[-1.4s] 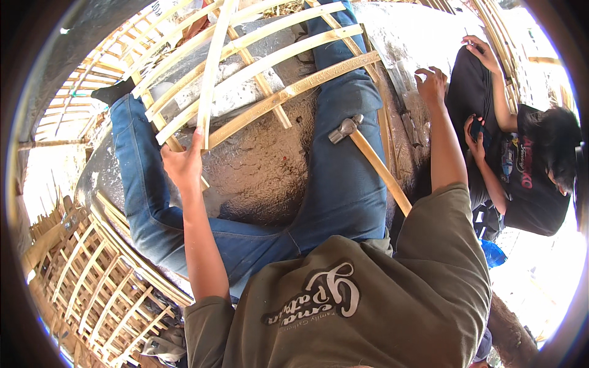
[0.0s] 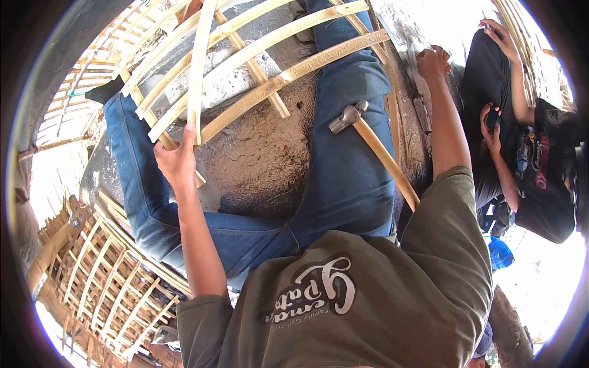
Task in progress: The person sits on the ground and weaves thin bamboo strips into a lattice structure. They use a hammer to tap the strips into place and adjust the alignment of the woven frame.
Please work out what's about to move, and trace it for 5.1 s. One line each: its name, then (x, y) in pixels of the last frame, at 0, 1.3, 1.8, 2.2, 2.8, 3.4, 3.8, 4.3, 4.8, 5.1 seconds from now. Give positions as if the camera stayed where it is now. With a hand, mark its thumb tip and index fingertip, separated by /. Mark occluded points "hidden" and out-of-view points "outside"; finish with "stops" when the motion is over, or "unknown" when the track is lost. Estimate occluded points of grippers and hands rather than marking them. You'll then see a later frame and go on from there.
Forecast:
partly built bamboo lattice: (241, 48) (239, 46) (234, 34) (233, 34) (233, 32) (233, 33) (232, 31) (233, 32) (232, 31) (225, 33)
left hand: (190, 124)/(172, 140) (204, 118)/(178, 142) (204, 116)/(176, 140) (204, 116)/(178, 141) (203, 117)/(176, 140) (202, 118)/(176, 140) (203, 118)/(175, 140) (202, 117)/(175, 139) (200, 118)/(161, 142) (175, 110)/(137, 112)
right hand: (419, 58)/(419, 56) outside (201, 71)/(194, 64) (205, 78)/(198, 74) (204, 81)/(195, 79) stops

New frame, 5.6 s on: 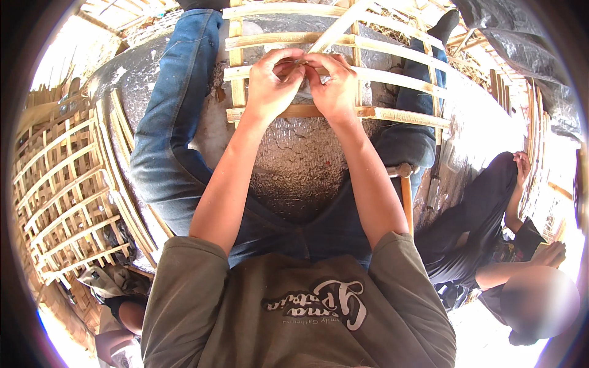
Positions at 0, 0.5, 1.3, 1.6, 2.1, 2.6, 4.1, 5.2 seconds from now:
single bamboo strip: (331, 35) (337, 30) (336, 28) (336, 28) (335, 29) (335, 31) (320, 45) (318, 46)
right hand: (309, 69)/(309, 58) (315, 67)/(327, 48) (314, 68)/(321, 52) (316, 68)/(320, 52) (318, 69)/(320, 51) (319, 68)/(322, 51) (443, 109)/(431, 95) (432, 153)/(430, 144)

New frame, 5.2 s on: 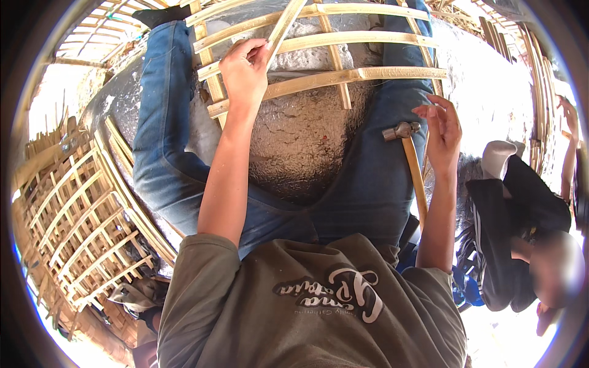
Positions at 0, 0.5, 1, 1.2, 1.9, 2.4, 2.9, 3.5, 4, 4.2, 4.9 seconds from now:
hammer with wooden handle: (414, 168) (414, 168) (416, 169) (415, 167) (405, 108) (329, 51) (304, 50) (307, 52) (302, 57) (309, 46) (297, 57)
single bamboo strip: (283, 25) (285, 23) (287, 21) (286, 20) (290, 17) (291, 14) (294, 5) (296, 5) (295, 8) (293, 4) (290, 11)
right hand: (430, 107)/(427, 98) (440, 149)/(443, 141) (415, 197)/(426, 191) (413, 193)/(418, 189) (413, 144)/(411, 134) (365, 89)/(370, 75) (342, 78)/(343, 60) (341, 84)/(342, 68) (338, 85)/(339, 67) (338, 84)/(340, 67) (332, 87)/(336, 72)

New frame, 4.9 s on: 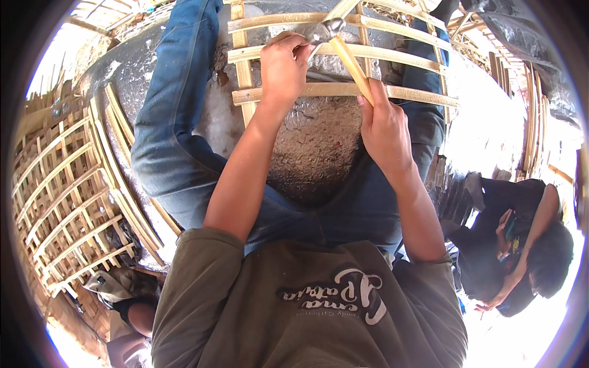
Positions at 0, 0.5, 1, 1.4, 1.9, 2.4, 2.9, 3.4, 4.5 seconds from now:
hammer with wooden handle: (351, 63) (355, 66) (362, 59) (350, 65) (348, 65) (370, 30) (354, 12) (336, 15) (325, 18)
single bamboo strip: (337, 15) (337, 15) (325, 31) (336, 15) (339, 13) (329, 24) (328, 26) (324, 30) (330, 21)
left hand: (311, 47)/(308, 42) (312, 45)/(308, 41) (313, 46)/(309, 41) (312, 46)/(308, 42) (312, 45)/(308, 40) (313, 45)/(310, 40) (301, 50)/(301, 34) (289, 46)/(293, 28) (295, 46)/(269, 39)
right hand: (365, 98)/(371, 85) (366, 104)/(371, 87) (364, 101)/(370, 84) (363, 104)/(370, 87) (359, 103)/(365, 91) (379, 58)/(390, 57) (346, 20)/(366, 22) (321, 21)/(351, 24) (321, 24)/(341, 24)

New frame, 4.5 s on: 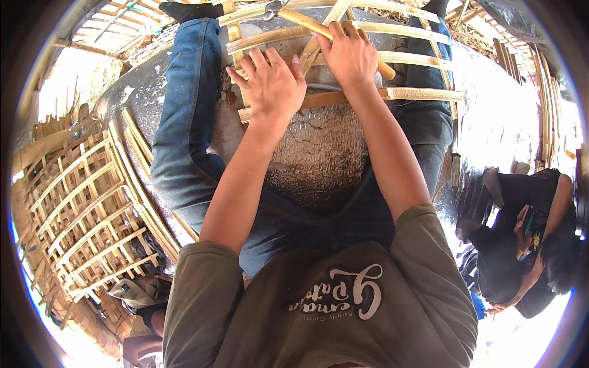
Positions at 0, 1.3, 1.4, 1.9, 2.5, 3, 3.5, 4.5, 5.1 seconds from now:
hammer with wooden handle: (318, 29) (362, 34) (362, 62) (368, 69) (346, 76) (345, 79) (358, 66) (365, 74) (376, 76)
single bamboo strip: (322, 30) (324, 29) (330, 21) (325, 29) (325, 26) (325, 29) (320, 40) stops
left hand: (292, 60)/(267, 56) (296, 60)/(276, 55) stops
right hand: (314, 34)/(334, 32) (366, 64)/(371, 76) (366, 94)/(366, 106) (365, 109)/(370, 104) (351, 110)/(361, 110) (353, 112)/(361, 104) (363, 104)/(370, 105) (356, 110)/(359, 121) (364, 113)/(371, 116)

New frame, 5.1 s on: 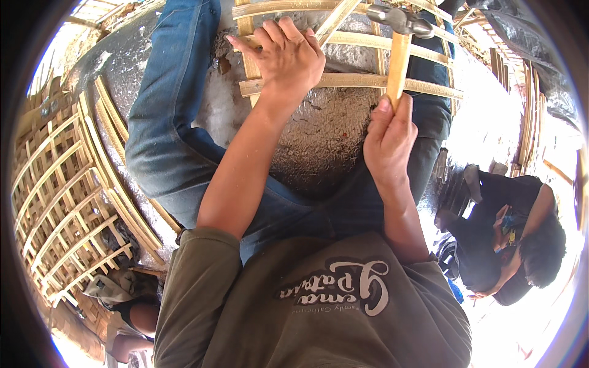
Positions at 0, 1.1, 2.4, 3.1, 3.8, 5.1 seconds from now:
hammer with wooden handle: (398, 66) (396, 55) (389, 73) (387, 48) (377, 61) (407, 59)
right hand: (380, 101)/(385, 104) (399, 80)/(408, 80) (394, 92)/(402, 85) (383, 78)/(388, 87) (373, 96)/(379, 99) (379, 95)/(387, 98)

